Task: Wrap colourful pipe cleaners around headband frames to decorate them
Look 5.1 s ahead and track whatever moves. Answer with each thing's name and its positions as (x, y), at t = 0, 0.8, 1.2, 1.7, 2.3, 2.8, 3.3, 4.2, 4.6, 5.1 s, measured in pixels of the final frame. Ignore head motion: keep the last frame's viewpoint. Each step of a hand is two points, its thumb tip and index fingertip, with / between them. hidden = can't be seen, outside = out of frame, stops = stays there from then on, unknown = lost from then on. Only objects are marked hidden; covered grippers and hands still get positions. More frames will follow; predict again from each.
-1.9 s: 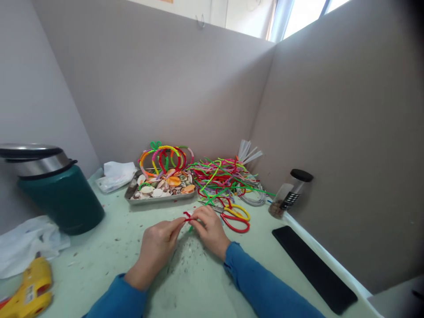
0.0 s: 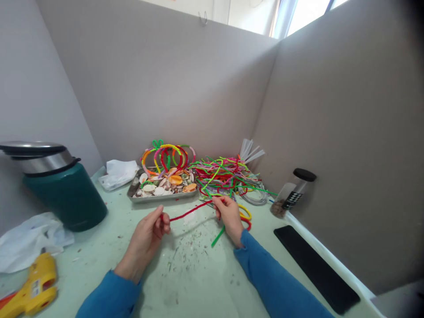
red pipe cleaner: (191, 211) (191, 215) (201, 217) (192, 199) (193, 196) (193, 197) (194, 195) (184, 202) stops
green pipe cleaner: (222, 231) (221, 235) (225, 230) (223, 215) (199, 199) stops
thin grey plastic strip: hidden hidden hidden hidden hidden hidden (223, 174) (183, 213) (173, 215) (173, 216)
left hand: (165, 208)/(161, 224) (166, 210)/(168, 209) (176, 219)/(176, 228) (178, 215)/(176, 215) (179, 220)/(179, 222) (178, 220)/(179, 222) (177, 220)/(178, 222) (174, 212)/(180, 209) (173, 211)/(178, 210) (171, 210)/(175, 215)
right hand: (214, 197)/(214, 203) (219, 194)/(219, 202) (229, 189)/(228, 198) (228, 199)/(226, 203) (225, 189)/(225, 185) (223, 190)/(224, 186) (224, 176)/(224, 178) (193, 207)/(195, 215) (187, 222)/(180, 222) (188, 224)/(180, 223)

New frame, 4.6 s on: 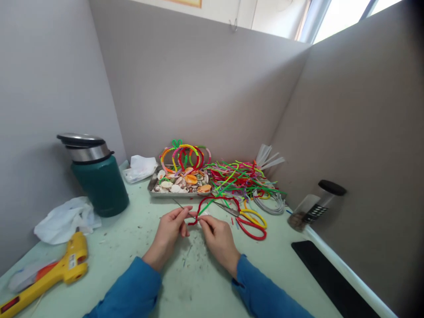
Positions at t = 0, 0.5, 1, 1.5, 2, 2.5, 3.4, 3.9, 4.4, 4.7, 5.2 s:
thin grey plastic strip: (189, 213) (190, 213) (188, 214) (189, 214) (191, 212) (136, 196) stops
left hand: (192, 209)/(194, 209) (190, 208)/(191, 213) (186, 209)/(189, 214) (185, 210)/(189, 213) (180, 205)/(185, 209) (175, 206)/(178, 210) (199, 219)/(196, 224) (198, 218)/(195, 227) stops
right hand: (204, 221)/(196, 221) (204, 223)/(196, 222) (202, 224)/(194, 221) (203, 222)/(195, 218) (200, 217)/(196, 220) (140, 192)/(144, 187) (218, 217)/(217, 218) (235, 175)/(234, 163) (238, 196)/(233, 191) (238, 180)/(237, 172) (238, 173)/(239, 169)

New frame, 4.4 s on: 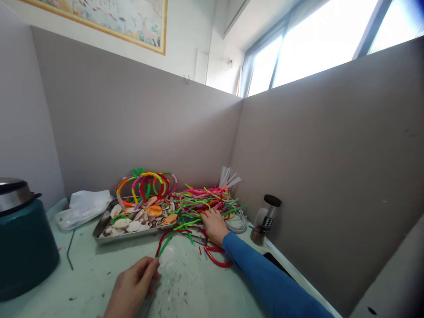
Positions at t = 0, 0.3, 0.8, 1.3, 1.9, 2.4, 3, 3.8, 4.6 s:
right hand: (205, 221)/(200, 216) (204, 203)/(203, 195) (204, 196)/(205, 192) (207, 202)/(204, 194) (204, 216)/(199, 214) (203, 210)/(198, 208) (208, 199)/(209, 195) unknown

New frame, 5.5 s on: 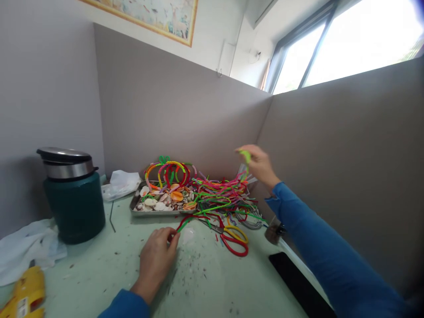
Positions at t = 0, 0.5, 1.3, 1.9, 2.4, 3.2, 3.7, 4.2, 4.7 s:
red pipe cleaner: (187, 217) (185, 220) (194, 214) (192, 214) (193, 209) (188, 219) (186, 221) stops
lime yellow pipe cleaner: (246, 161) (196, 217) (252, 193) (217, 208) (209, 241) stops
bundle of grey headband frames: (252, 220) (252, 220) (252, 220) (252, 220) (252, 220) (256, 217) (255, 208) (252, 204) (250, 228)
left hand: (177, 234)/(176, 237) (174, 241)/(174, 246) (185, 236)/(186, 235) (184, 238)/(186, 236) (181, 236)/(182, 228) (186, 247)/(191, 245) (187, 246)/(191, 244) (186, 246)/(190, 244) (189, 242)/(191, 240)
right hand: (242, 153)/(238, 153) (203, 215)/(204, 216) (244, 194)/(235, 194) (200, 248)/(194, 230) (227, 219)/(223, 220) (243, 221)/(242, 218) (254, 202)/(251, 196) (260, 191)/(250, 183) (247, 206)/(240, 205)

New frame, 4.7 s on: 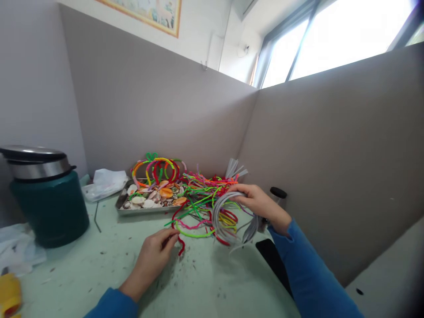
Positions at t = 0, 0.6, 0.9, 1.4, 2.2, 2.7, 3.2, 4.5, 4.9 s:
bundle of grey headband frames: (235, 218) (176, 243) (162, 226) (170, 222) (170, 221) (176, 220) (179, 221) stops
left hand: (178, 236)/(180, 234) (173, 232)/(177, 238) (159, 220)/(168, 228) (172, 228)/(173, 239) (170, 223)/(173, 233) (176, 227)/(178, 240) (179, 227)/(172, 242) (166, 220)/(168, 231) (171, 222)/(175, 223)
right hand: (232, 198)/(227, 197) (183, 223)/(175, 206) (195, 210)/(194, 200) (171, 216)/(174, 229) (181, 213)/(184, 218) (176, 217)/(183, 223) (178, 211)/(181, 224) (178, 216)/(178, 222) (176, 215)/(177, 219)

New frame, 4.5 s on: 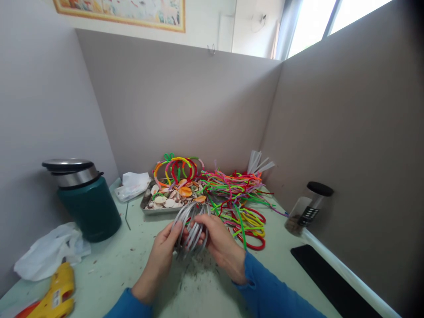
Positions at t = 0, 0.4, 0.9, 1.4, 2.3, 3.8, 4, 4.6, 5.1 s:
bundle of grey headband frames: (191, 227) (192, 228) (193, 228) (195, 227) (192, 227) (263, 201) stops
long green pipe cleaner: (242, 227) (242, 227) (242, 227) (242, 227) (242, 227) (252, 231) stops
left hand: (183, 223)/(186, 233) (188, 225)/(192, 225) (186, 224)/(190, 232) (191, 227)/(193, 235) (202, 251)/(198, 258) (200, 251)/(205, 255) (201, 253)/(205, 255) (206, 285)/(211, 282) (211, 282)/(214, 276)
right hand: (195, 218)/(194, 225) (191, 218)/(194, 222) (193, 220)/(196, 223) (191, 219)/(191, 222) (180, 231)/(177, 236) (263, 242)/(264, 248) (272, 305)/(275, 316) (207, 283)/(213, 296) (206, 285)/(214, 295)

